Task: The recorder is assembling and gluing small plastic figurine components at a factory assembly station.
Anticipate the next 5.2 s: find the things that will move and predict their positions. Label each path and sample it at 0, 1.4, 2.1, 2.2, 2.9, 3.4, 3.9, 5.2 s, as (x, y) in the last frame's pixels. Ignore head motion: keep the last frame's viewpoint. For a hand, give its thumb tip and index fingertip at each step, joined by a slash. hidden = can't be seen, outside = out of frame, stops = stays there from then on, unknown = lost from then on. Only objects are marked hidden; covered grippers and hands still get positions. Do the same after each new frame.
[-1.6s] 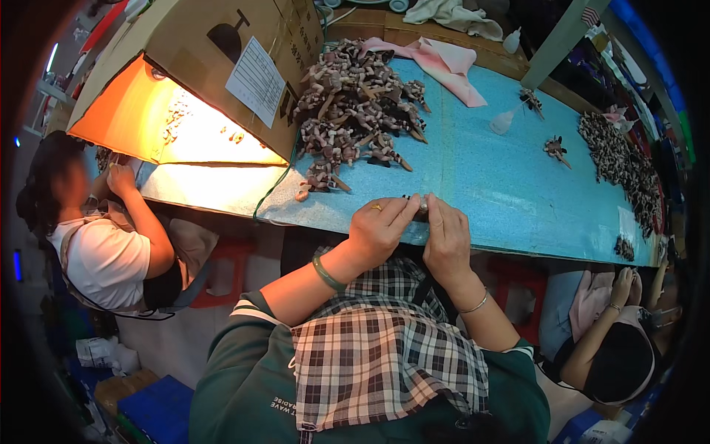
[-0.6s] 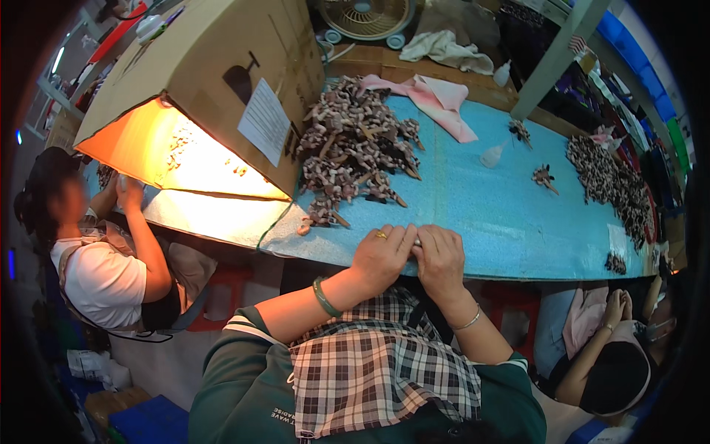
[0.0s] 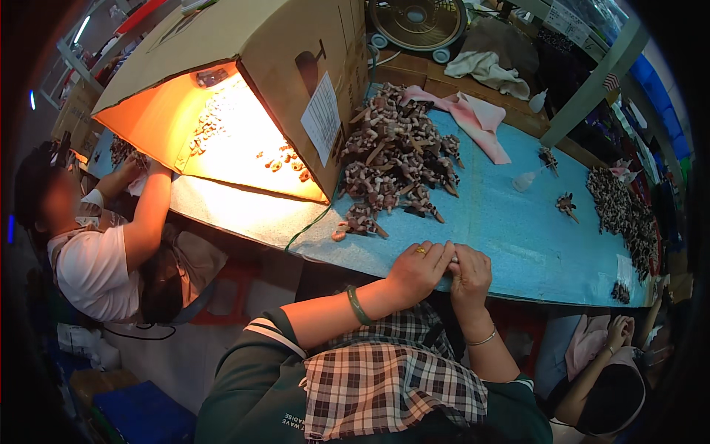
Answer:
left hand: (442, 266)/(449, 242) (437, 262)/(447, 241) (439, 264)/(447, 240) (438, 264)/(447, 240) (438, 259)/(444, 237) (447, 250)/(451, 244) (447, 254)/(451, 248) (442, 261)/(443, 252)

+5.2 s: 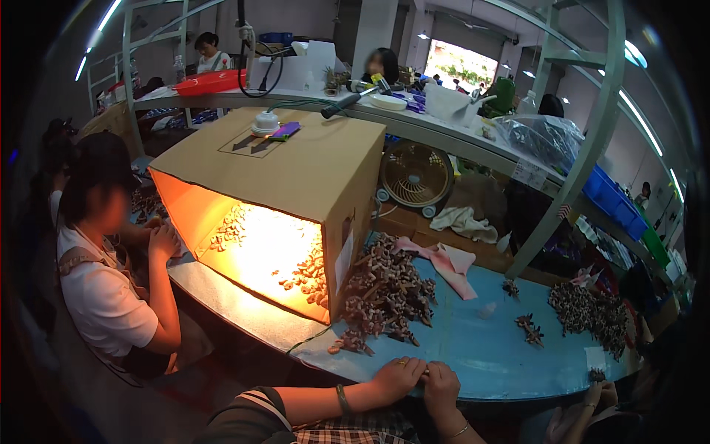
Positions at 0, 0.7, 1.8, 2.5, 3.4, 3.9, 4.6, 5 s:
small brown and grey plastic figurine: (425, 374) hidden hidden (420, 369) (416, 370) (399, 398) (382, 419) (378, 422)
left hand: (417, 375)/(418, 368) (426, 373)/(427, 365) (425, 373)/(427, 365) (413, 373)/(416, 365) (407, 376)/(414, 357) (393, 397)/(407, 410) (379, 401)/(385, 405) (374, 404)/(380, 409)
right hand: (420, 377)/(427, 368) (431, 371)/(431, 369) (430, 370)/(433, 368) (418, 374)/(427, 368) (428, 382)/(436, 359) (413, 394)/(405, 380) (401, 409)/(385, 410) (395, 413)/(383, 418)

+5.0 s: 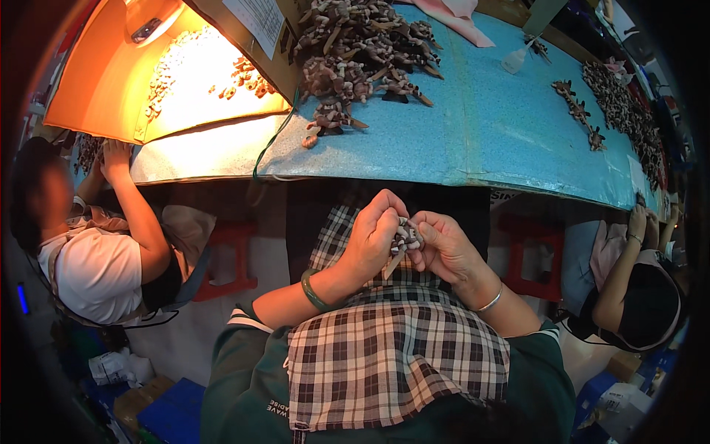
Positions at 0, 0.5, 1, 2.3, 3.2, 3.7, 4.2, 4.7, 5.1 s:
small brown and grey plastic figurine: (404, 238) (397, 242) (400, 256) (407, 267) (408, 267) (405, 259) stops
left hand: (391, 211)/(402, 217) (396, 224)/(404, 235) (400, 240)/(407, 249) (405, 248)/(416, 257) (404, 248)/(415, 257) (405, 245)/(415, 252) stops
right hand: (424, 220)/(409, 230) (421, 244)/(421, 232) (418, 266)/(425, 252) (418, 278)/(431, 274) unknown

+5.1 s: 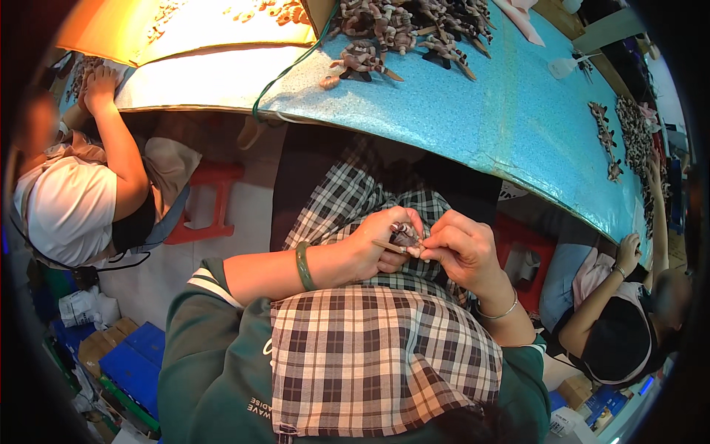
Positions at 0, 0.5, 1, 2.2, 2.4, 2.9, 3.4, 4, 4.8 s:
small brown and grey plastic figurine: (405, 236) (408, 212) (418, 210) (403, 158) (389, 146) (413, 158) (417, 170) stops
translucent glue bottle with needle tip: (562, 68) (562, 68) (562, 68) (556, 75) (567, 81) (522, 252) (510, 263) (504, 263) (497, 258)
left hand: (407, 218)/(418, 231) (402, 193)/(417, 211) (389, 178)/(417, 200) (402, 175)/(399, 153) (395, 163)/(389, 141) (409, 181)/(406, 161) (405, 195)/(406, 176) stops
right hand: (420, 255)/(431, 244) (410, 229)/(420, 197) (424, 226)/(432, 202) (549, 78)/(565, 70) (559, 83)/(559, 70) (492, 260)/(522, 232) (487, 260)/(509, 239) (484, 259)/(500, 243) (480, 256)/(497, 242)

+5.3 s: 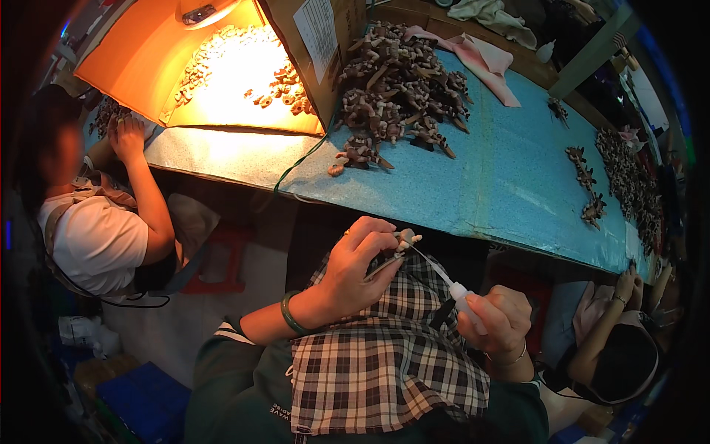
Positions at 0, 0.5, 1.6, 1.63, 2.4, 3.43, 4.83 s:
small brown and grey plastic figurine: (405, 241) (404, 243) (400, 250) (402, 252) (391, 316) (388, 323) (387, 321)
translucent glue bottle with needle tip: (468, 307) (464, 308) (536, 144) stops
left hand: (394, 260)/(394, 246) (394, 261)/(394, 248) (390, 262)/(396, 249) (390, 265)/(397, 252) (385, 322)/(388, 313) (384, 327)/(381, 322) (384, 325)/(382, 320)
right hand: (458, 309)/(469, 296) (456, 309)/(465, 297) (534, 170)/(543, 156) (527, 185)/(533, 170) (399, 315)/(399, 310) (394, 323)/(396, 322) (393, 322)/(395, 321)

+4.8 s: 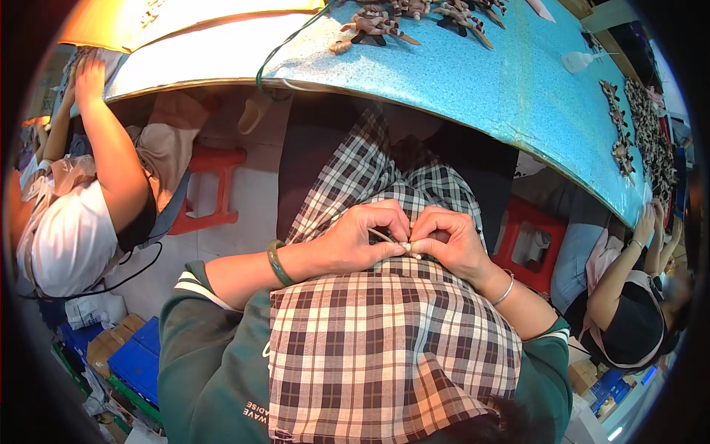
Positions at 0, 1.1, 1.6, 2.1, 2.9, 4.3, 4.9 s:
small brown and grey plastic figurine: (406, 246) (406, 247) (406, 247) (406, 247) (406, 246) (411, 198) (412, 177)
left hand: (402, 251)/(400, 245) (403, 253)/(399, 246) (403, 253)/(399, 246) (403, 253)/(399, 246) (402, 252)/(399, 246) (387, 166)/(417, 184) (402, 160)/(423, 163)
right hand: (413, 247)/(416, 246) (413, 248)/(416, 246) (414, 248)/(416, 246) (414, 248)/(416, 246) (413, 247)/(415, 245) (413, 219)/(420, 154) (413, 190)/(419, 146)

